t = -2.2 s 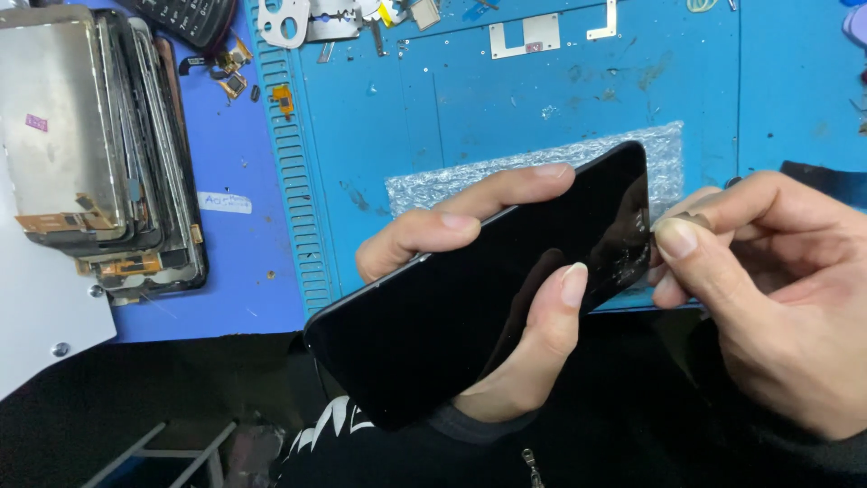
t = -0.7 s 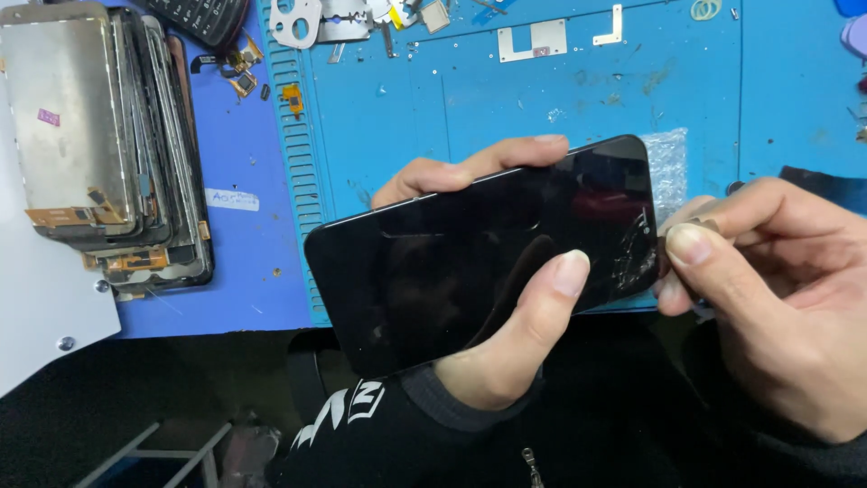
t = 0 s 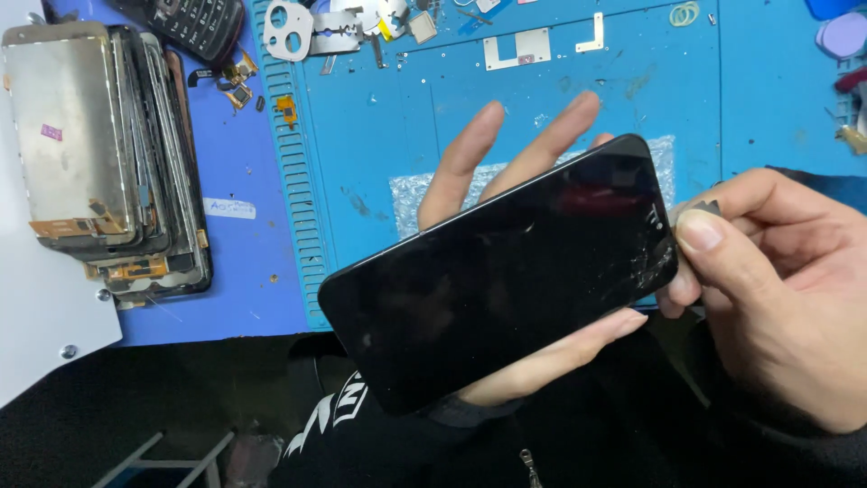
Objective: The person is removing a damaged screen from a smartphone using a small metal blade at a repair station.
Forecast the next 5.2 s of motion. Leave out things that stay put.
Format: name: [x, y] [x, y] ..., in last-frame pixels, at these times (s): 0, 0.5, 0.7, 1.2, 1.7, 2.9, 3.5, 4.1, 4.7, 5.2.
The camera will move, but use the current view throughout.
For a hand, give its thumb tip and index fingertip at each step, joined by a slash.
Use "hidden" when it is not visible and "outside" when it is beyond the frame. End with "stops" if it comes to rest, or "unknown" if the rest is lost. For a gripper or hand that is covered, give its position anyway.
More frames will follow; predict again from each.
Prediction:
black smartphone with cracked screen: [499, 271] [484, 285] [480, 277] [486, 294] [486, 296] [497, 310] [497, 319] [502, 318] stops
small metal blade: [700, 210] [680, 223] [682, 221] [664, 232] [670, 233] [677, 228] [671, 233] [681, 229] [671, 233] [679, 235]
left hand: [624, 338]/[498, 141] [657, 330]/[514, 162] [653, 312]/[532, 184] [629, 318]/[520, 226] [632, 314]/[526, 236] [649, 314]/[596, 231] [633, 330]/[591, 268] [643, 307]/[529, 245] [643, 310]/[536, 244] [651, 306]/[529, 248]
right hand: [693, 213]/[682, 225] [675, 234]/[666, 243] [678, 229]/[665, 241] [662, 237]/[657, 249] [666, 240]/[661, 256] [669, 237]/[675, 247] [668, 241]/[671, 249] [672, 235]/[676, 251] [666, 242]/[680, 252] [675, 241]/[683, 259]

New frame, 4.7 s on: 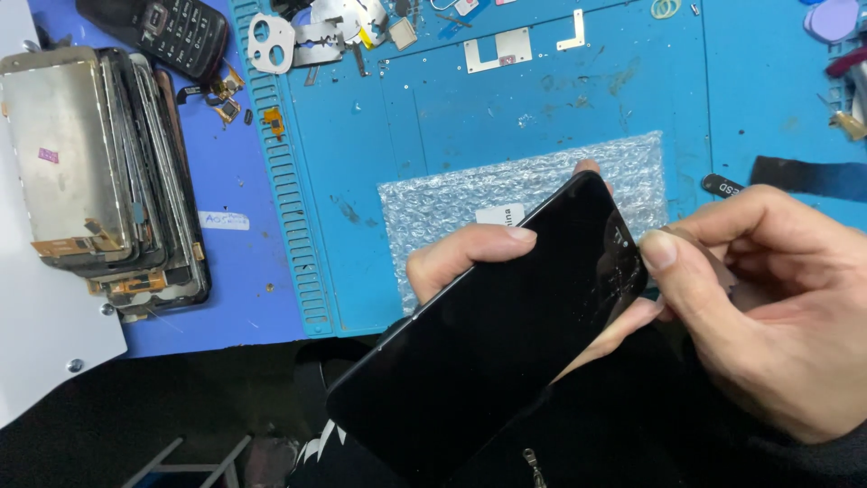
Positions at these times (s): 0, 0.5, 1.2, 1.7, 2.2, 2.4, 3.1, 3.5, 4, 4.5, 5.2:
black smartphone with cracked screen: [490, 327] [492, 326] [497, 327] [505, 333] [508, 335] [511, 335] [471, 285] [475, 294] [484, 309] [490, 317] [500, 341]
small metal blade: [661, 233] [670, 235] [674, 217] [677, 206] [675, 191] [674, 187] [753, 191] [701, 228] [676, 212] [670, 215] [664, 224]
left hand: [633, 312]/[523, 248] [640, 308]/[514, 254] [637, 324]/[539, 246] [646, 328]/[540, 248] [668, 328]/[551, 247] [668, 327]/[553, 249] [640, 340]/[497, 197] [625, 333]/[504, 208] [621, 330]/[577, 270] [634, 312]/[533, 253] [653, 301]/[540, 261]
right hand: [657, 243]/[671, 252] [666, 241]/[675, 258] [667, 221]/[675, 242] [669, 211]/[678, 228] [668, 194]/[673, 214] [667, 189]/[673, 212] [809, 176]/[749, 198] [716, 227]/[710, 212] [681, 219]/[680, 230] [675, 219]/[677, 227] [660, 234]/[670, 233]

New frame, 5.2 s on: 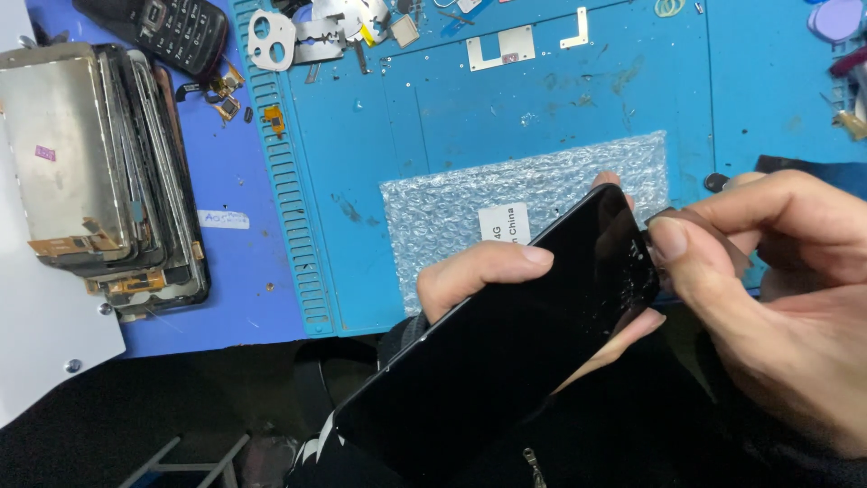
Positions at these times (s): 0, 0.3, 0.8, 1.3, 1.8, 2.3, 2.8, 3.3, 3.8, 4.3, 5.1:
black smartphone with cracked screen: [501, 339] [496, 333] [496, 329] [499, 335] [496, 326] [495, 325] [487, 308] [485, 308] [486, 309] stops
small metal blade: [667, 220] [671, 226] [676, 220] [678, 216] [683, 216] [685, 226] [725, 223] [690, 245] [697, 220] [664, 232] [671, 222]
left hand: [656, 298]/[542, 257] [635, 312]/[530, 258] [628, 315]/[528, 255] [640, 317]/[525, 247] [643, 314]/[521, 246] [644, 323]/[519, 244] [632, 353]/[562, 243] [640, 341]/[527, 222] [636, 338]/[509, 221] [642, 334]/[529, 230] [640, 305]/[517, 236]
right hand: [663, 230]/[673, 229] [672, 238]/[675, 254] [668, 226]/[671, 249] [672, 222]/[681, 250] [675, 220]/[680, 250] [675, 232]/[685, 261] [731, 217]/[713, 216] [688, 234]/[661, 195] [701, 232]/[694, 180] [683, 232]/[693, 207] [685, 231]/[673, 221]

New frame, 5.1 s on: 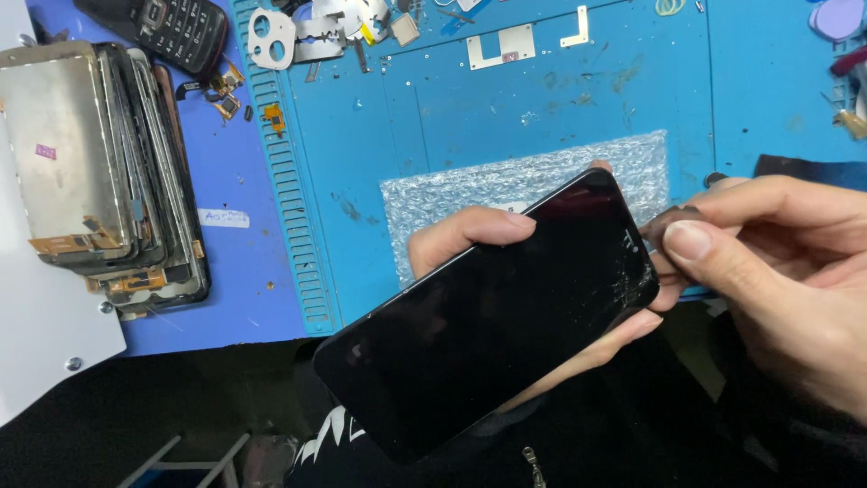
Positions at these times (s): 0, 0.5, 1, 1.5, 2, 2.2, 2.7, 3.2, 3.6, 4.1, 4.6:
black smartphone with cracked screen: [488, 313] [487, 317] [498, 335] [493, 323] [495, 324] [492, 326] [494, 335] [503, 341] [493, 330] [491, 316] [480, 305]
small metal blade: [669, 222] [663, 226] [660, 232] [669, 228] [687, 231] [671, 233] [670, 236] [675, 220] [675, 235] [689, 235] [732, 207]
left hand: [637, 304]/[515, 236] [638, 310]/[529, 241] [629, 304]/[525, 249] [636, 309]/[527, 247] [638, 323]/[537, 252] [635, 317]/[534, 248] [633, 315]/[528, 264] [653, 314]/[543, 246] [657, 311]/[535, 245] [630, 315]/[507, 229] [637, 337]/[501, 208]
right hand: [683, 231]/[671, 221] [674, 236]/[664, 227] [665, 244]/[660, 251] [670, 240]/[663, 254] [694, 239]/[699, 245] [675, 246]/[673, 252] [666, 246]/[661, 257] [668, 233]/[662, 245] [668, 247]/[668, 257] [694, 249]/[691, 252] [742, 217]/[745, 210]

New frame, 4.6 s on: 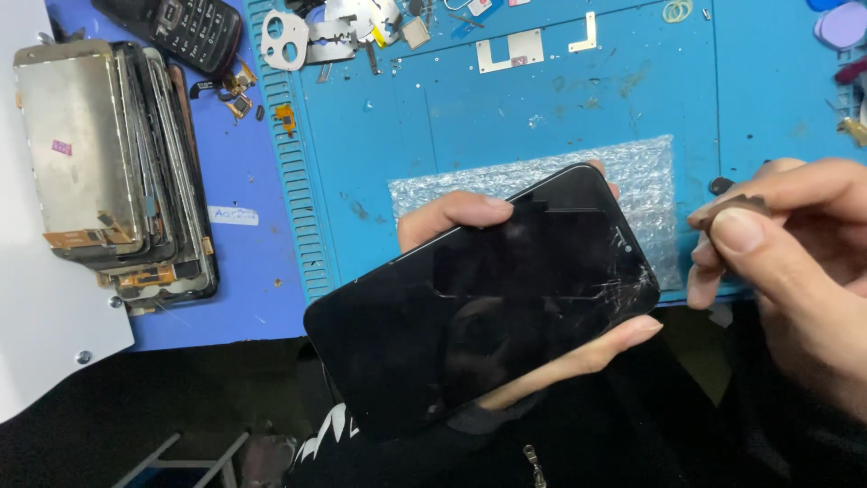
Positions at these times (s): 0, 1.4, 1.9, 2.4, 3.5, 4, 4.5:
black smartphone with cracked screen: [482, 300] [483, 303] [484, 301] [482, 330] [600, 416] [570, 349] [583, 381]
small metal blade: [732, 209] [647, 198] [647, 197] [661, 193] [737, 237] [661, 243] [759, 242]
left hand: [637, 333]/[505, 205] [646, 315]/[521, 179] [645, 322]/[517, 177] [658, 342]/[520, 191] [511, 356]/[703, 398] [501, 297]/[632, 290] [531, 308]/[642, 386]
right hand: [741, 219]/[744, 212] [653, 220]/[656, 202] [654, 216]/[661, 202] [667, 214]/[674, 204] [751, 260]/[766, 240] [680, 262]/[674, 250] [771, 250]/[770, 228]

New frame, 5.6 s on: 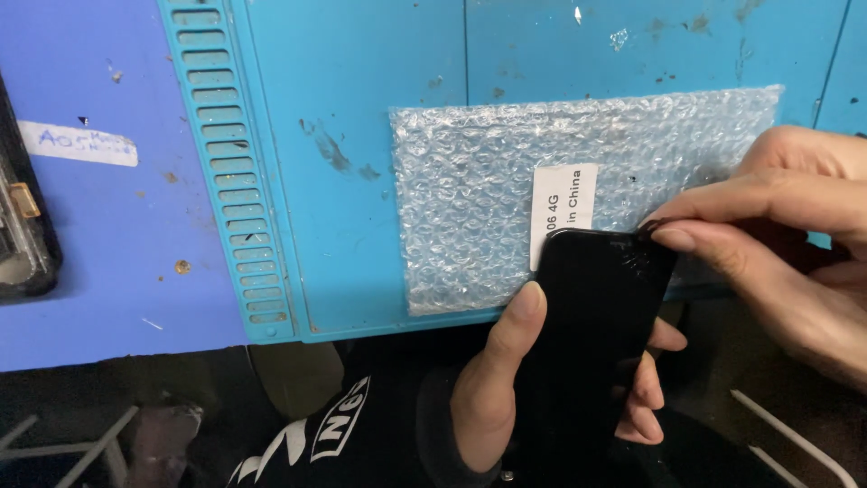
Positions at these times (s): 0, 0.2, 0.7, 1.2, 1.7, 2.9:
small metal blade: [650, 228] [648, 224] [636, 233] [631, 227] [592, 221] [559, 235]
left hand: [517, 276]/[647, 355] [515, 279]/[644, 354] [511, 282]/[639, 350] [515, 282]/[640, 358] [513, 280]/[635, 354] [511, 319]/[624, 350]
right hand: [671, 236]/[666, 219] [667, 230]/[659, 213] [647, 244]/[644, 219] [643, 229]/[640, 213] [606, 220]/[604, 215] [580, 235]/[569, 215]

